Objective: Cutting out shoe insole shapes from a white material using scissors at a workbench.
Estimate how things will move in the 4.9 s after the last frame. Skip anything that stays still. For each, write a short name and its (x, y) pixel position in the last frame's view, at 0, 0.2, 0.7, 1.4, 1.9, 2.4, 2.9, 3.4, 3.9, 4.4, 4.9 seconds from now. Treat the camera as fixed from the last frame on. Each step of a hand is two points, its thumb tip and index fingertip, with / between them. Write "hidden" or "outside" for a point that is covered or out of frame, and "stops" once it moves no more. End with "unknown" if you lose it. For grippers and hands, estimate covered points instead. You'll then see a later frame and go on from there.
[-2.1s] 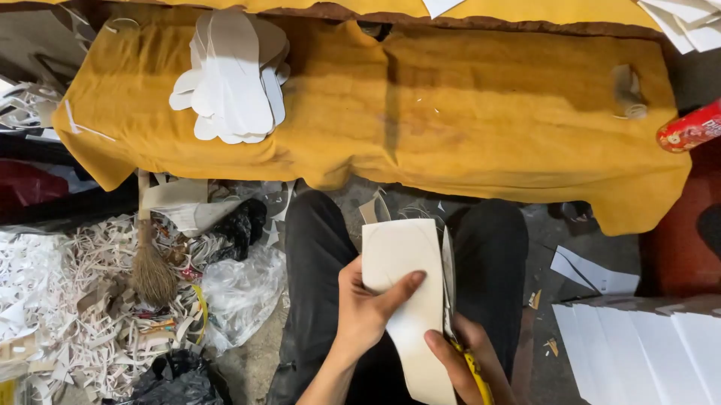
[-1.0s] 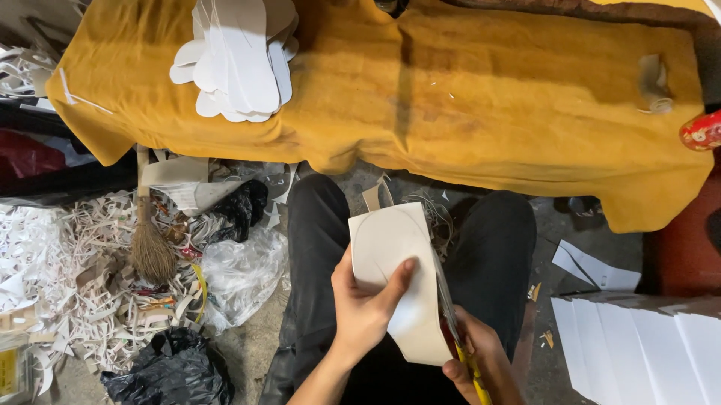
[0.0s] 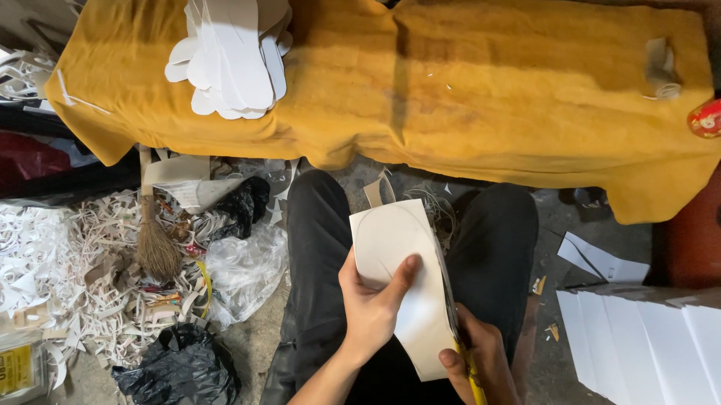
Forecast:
white insole sheet: (406, 283) (406, 284) (413, 281) (419, 281) (417, 279) (419, 286) (416, 292) (409, 293) (406, 294) (395, 296) (388, 299)
yellow and red handled scissors: (460, 334) (462, 335) (466, 323) (469, 324) (466, 320) stops
left hand: (412, 258)/(399, 243) (414, 259)/(399, 241) (427, 268)/(413, 247) (432, 278)/(405, 302) (423, 265)/(406, 298) (426, 276)/(405, 300) (424, 273)/(421, 290) (423, 272)/(407, 295) (422, 276)/(407, 296) (420, 277)/(391, 288) (421, 280)/(381, 288)
right hand: (443, 343)/(428, 322) (443, 345)/(433, 317) (448, 345)/(444, 315) (452, 354)/(456, 333) (448, 351)/(452, 332) (451, 355)/(446, 317) (454, 366)/(447, 308) (457, 367)/(451, 317) (455, 363)/(451, 321) (452, 364)/(454, 315) (455, 368)/(452, 309)

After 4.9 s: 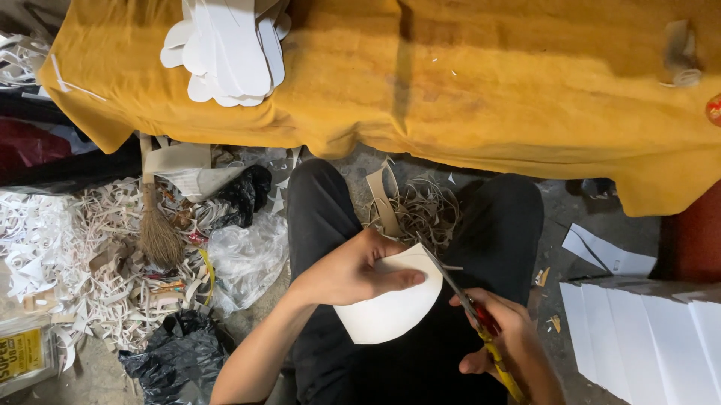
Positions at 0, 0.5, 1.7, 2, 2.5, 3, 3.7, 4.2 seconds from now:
white insole sheet: (391, 299) (384, 297) (385, 257) (379, 270) (377, 269) (371, 250) (373, 242) (383, 238)
yellow and red handled scissors: (473, 315) (473, 316) (458, 307) (464, 311) (469, 308) (462, 308) (466, 311) (469, 313)
left hand: (425, 280)/(384, 287) (417, 288)/(404, 293) (433, 256)/(441, 295) (444, 265)/(453, 306) (450, 265)/(454, 300) (430, 259)/(434, 269) (432, 266)/(434, 281) (420, 261)/(409, 239)
right hand: (459, 367)/(456, 306) (449, 362)/(458, 313) (444, 353)/(438, 314) (449, 358)/(442, 311) (451, 351)/(442, 301) (444, 354)/(443, 305) (453, 356)/(447, 305) (443, 350)/(454, 313)

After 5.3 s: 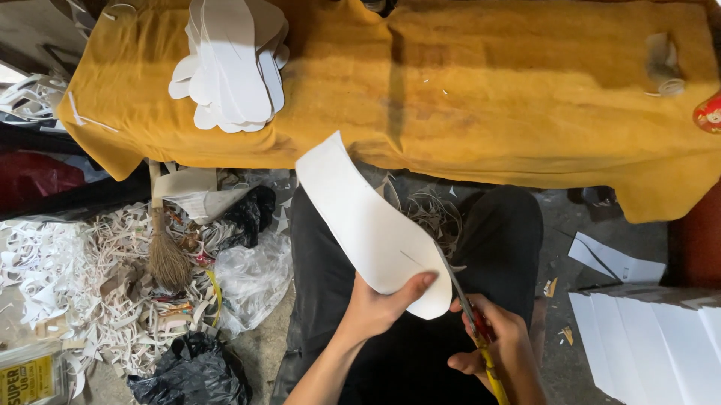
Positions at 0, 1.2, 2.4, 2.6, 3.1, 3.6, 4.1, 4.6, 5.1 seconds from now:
white insole sheet: (370, 228) (392, 232) (409, 238) (412, 238) (437, 265) (409, 293) (411, 301) (409, 309) (407, 310)
yellow and red handled scissors: (473, 323) (478, 323) (481, 319) (482, 317) (480, 317) (462, 343) (459, 330) (456, 341) (454, 341)
left hand: (432, 276)/(433, 265) (437, 290)/(437, 270) (439, 299)/(440, 266) (440, 299)/(436, 255) (423, 331)/(424, 263) (404, 263)/(402, 238) (403, 271)/(396, 245) (399, 271)/(378, 271) (400, 271)/(372, 264)
right hand: (447, 353)/(454, 313) (450, 358)/(466, 321) (457, 356)/(468, 320) (459, 355)/(466, 318) (461, 345)/(449, 314) (444, 357)/(453, 325) (453, 325)/(440, 322) (442, 348)/(429, 331) (449, 367)/(430, 340)

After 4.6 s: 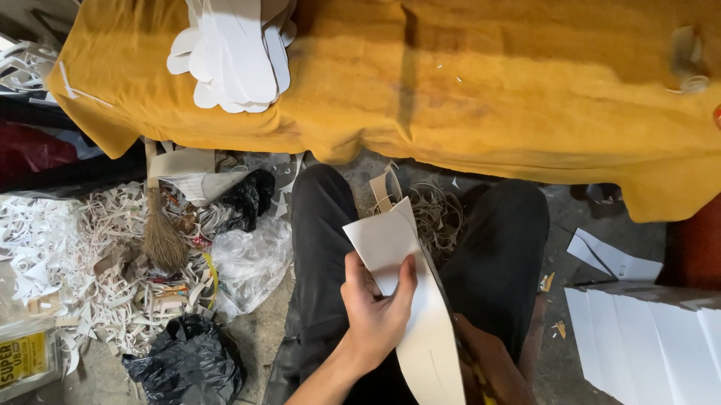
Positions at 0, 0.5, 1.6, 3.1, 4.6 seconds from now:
white insole sheet: (417, 304) (415, 304) (419, 303) (425, 317) (401, 314)
left hand: (409, 264)/(386, 263) (409, 264)/(380, 256) (420, 266)/(393, 235) (424, 270)/(416, 295) (430, 281)/(386, 305)
right hand: (446, 342)/(432, 324) (456, 364)/(434, 334) (450, 311)/(447, 317) (460, 324)/(453, 337) (458, 369)/(458, 332)

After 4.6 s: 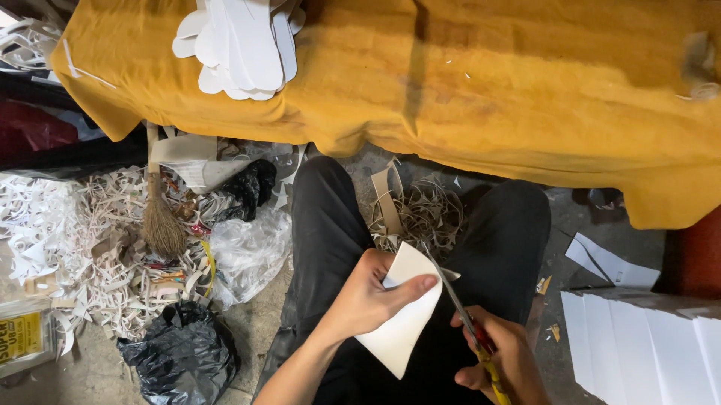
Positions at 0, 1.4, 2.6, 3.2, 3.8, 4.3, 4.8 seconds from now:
white insole sheet: (406, 309) (367, 319) (393, 255) (396, 251) (402, 253) stops
yellow and red handled scissors: (471, 328) (479, 329) (465, 323) (465, 317) (467, 313) (467, 316) (473, 315)
left hand: (436, 278)/(390, 300) (432, 299)/(384, 285) (435, 259)/(432, 262) (438, 252)/(440, 269) (447, 255)/(437, 268) (458, 257)/(449, 287) (458, 255)/(455, 298)
right hand: (458, 368)/(458, 331) (447, 367)/(466, 315) (453, 364)/(447, 321) (449, 357)/(443, 318) (441, 341)/(443, 306) (450, 340)/(454, 327) (449, 354)/(456, 316)

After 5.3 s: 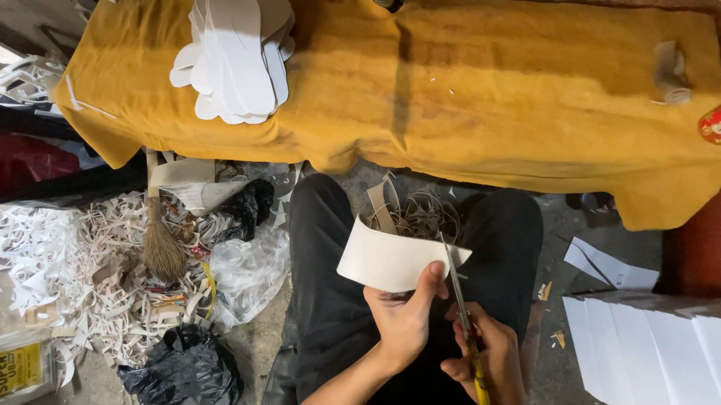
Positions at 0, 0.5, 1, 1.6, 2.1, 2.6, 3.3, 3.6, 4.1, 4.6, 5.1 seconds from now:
white insole sheet: (392, 259) (391, 254) (377, 240) (398, 238) (381, 227) (393, 240) (392, 234) (390, 236) (382, 232) (388, 243) (389, 242)
yellow and red handled scissors: (465, 323) (466, 326) (471, 328) (471, 332) (469, 334) (467, 335) (463, 338) (460, 340) (453, 339) (451, 339) (452, 348)
left hand: (438, 261)/(440, 293) (422, 263)/(425, 285) (428, 266)/(427, 290) (411, 263)/(414, 247) (408, 261)/(411, 257) (408, 253)/(409, 257) (414, 264)/(417, 259) (406, 246)/(408, 260) (405, 258)/(405, 271) (400, 245)/(399, 265) (410, 258)/(393, 300)
right hand: (441, 358)/(450, 321) (449, 360)/(454, 333) (459, 363)/(457, 335) (457, 366)/(458, 337) (452, 362)/(458, 340) (448, 366)/(458, 344) (445, 362)/(451, 345) (440, 367)/(448, 344) (435, 368)/(441, 343) (430, 366)/(438, 343) (413, 354)/(425, 342)

